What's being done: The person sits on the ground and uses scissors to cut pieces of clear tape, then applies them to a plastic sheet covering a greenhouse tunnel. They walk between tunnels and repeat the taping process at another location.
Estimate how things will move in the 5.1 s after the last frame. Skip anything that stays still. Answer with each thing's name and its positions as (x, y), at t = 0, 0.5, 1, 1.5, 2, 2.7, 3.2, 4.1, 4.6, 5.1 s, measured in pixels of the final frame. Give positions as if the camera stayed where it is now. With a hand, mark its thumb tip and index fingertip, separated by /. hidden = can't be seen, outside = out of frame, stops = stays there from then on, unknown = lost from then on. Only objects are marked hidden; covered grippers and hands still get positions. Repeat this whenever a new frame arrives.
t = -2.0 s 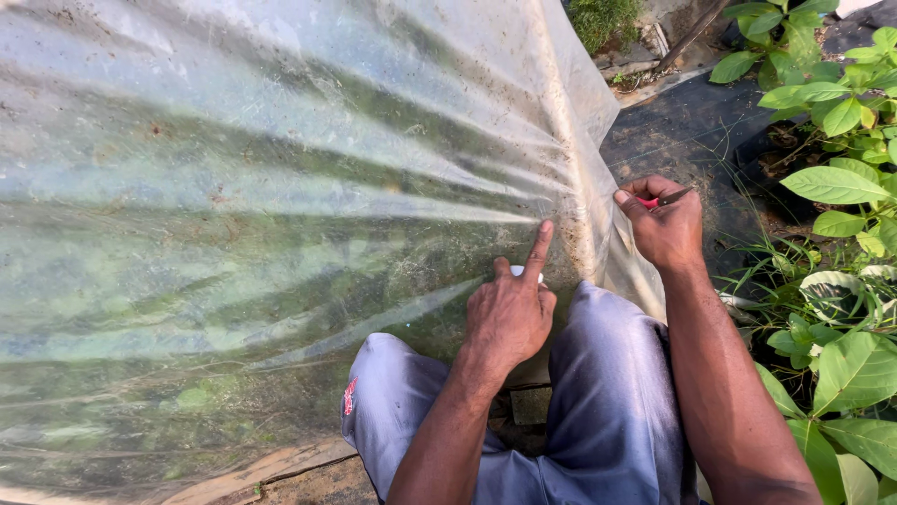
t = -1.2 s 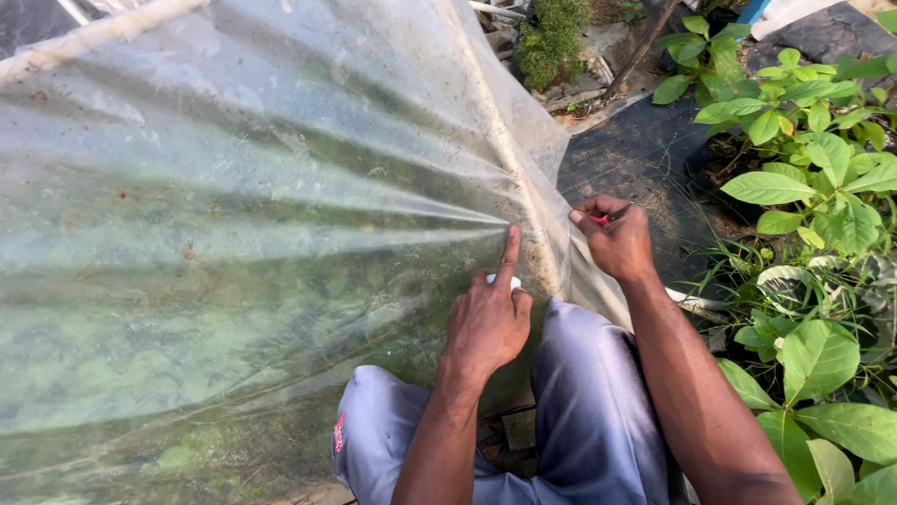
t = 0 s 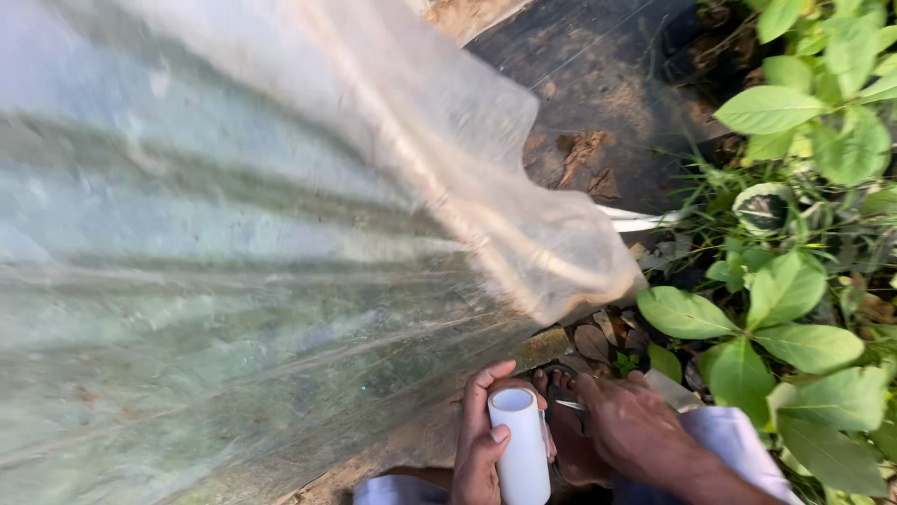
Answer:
white roll of tape: (520, 446) outside hidden hidden hidden hidden hidden hidden hidden hidden
red-handled scissors: (577, 407) outside hidden hidden hidden hidden hidden hidden hidden hidden
left hand: (503, 418)/(509, 361) outside unknown
right hand: (596, 412)/(588, 388) outside unknown

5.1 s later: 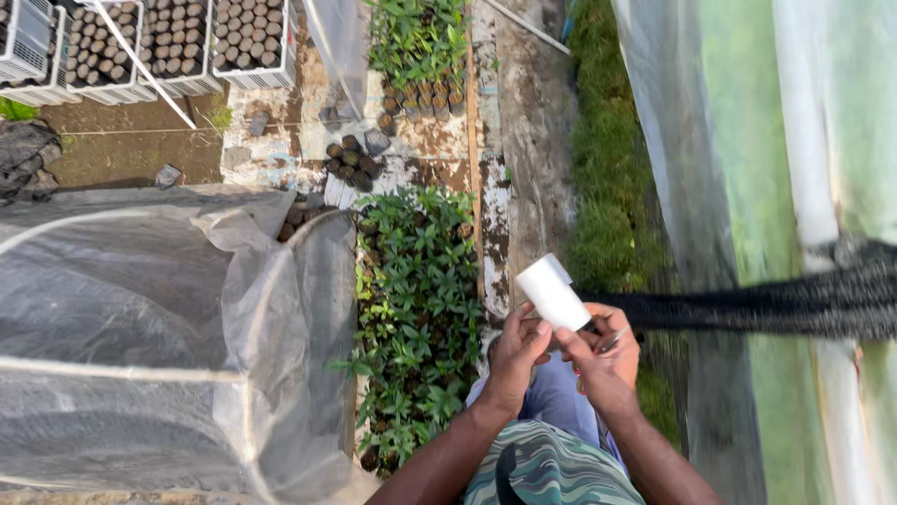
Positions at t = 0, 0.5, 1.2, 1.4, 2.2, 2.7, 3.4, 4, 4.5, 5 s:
white roll of tape: (554, 296) (577, 80) outside outside outside outside outside outside outside outside
red-handled scissors: (597, 355) (614, 116) outside outside outside outside outside outside outside outside
left hand: (541, 327)/(535, 306) outside outside outside outside outside outside outside outside outside
right hand: (564, 330)/(582, 310) (588, 93)/(599, 93) outside outside outside outside outside outside outside outside

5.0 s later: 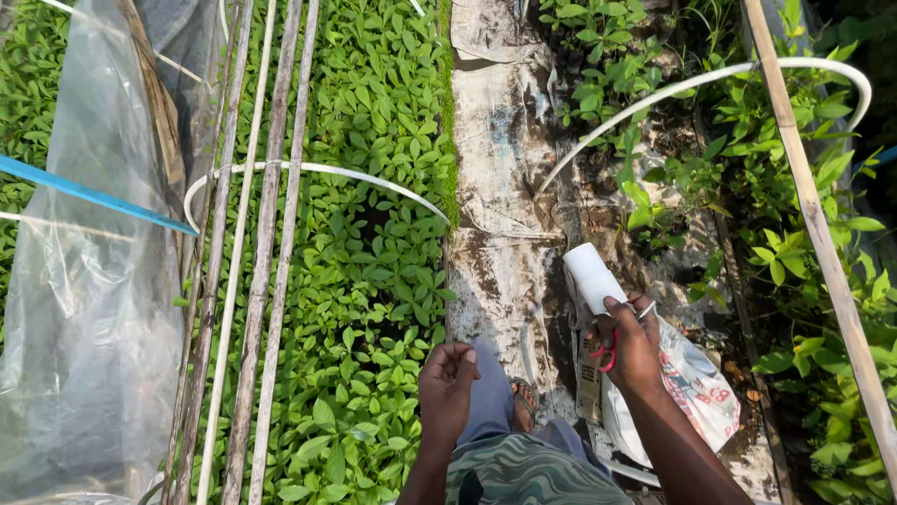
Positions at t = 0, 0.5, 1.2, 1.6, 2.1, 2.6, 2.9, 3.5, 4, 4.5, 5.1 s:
white roll of tape: (596, 281) (549, 76) outside outside outside outside outside outside outside outside outside
red-handled scissors: (619, 337) (567, 113) outside outside outside outside outside outside outside outside outside
left hand: (472, 356)/(472, 354) (459, 75)/(459, 78) outside outside outside outside outside outside outside outside outside
right hand: (611, 303)/(617, 300) (561, 87)/(568, 91) outside outside outside outside outside outside outside outside outside

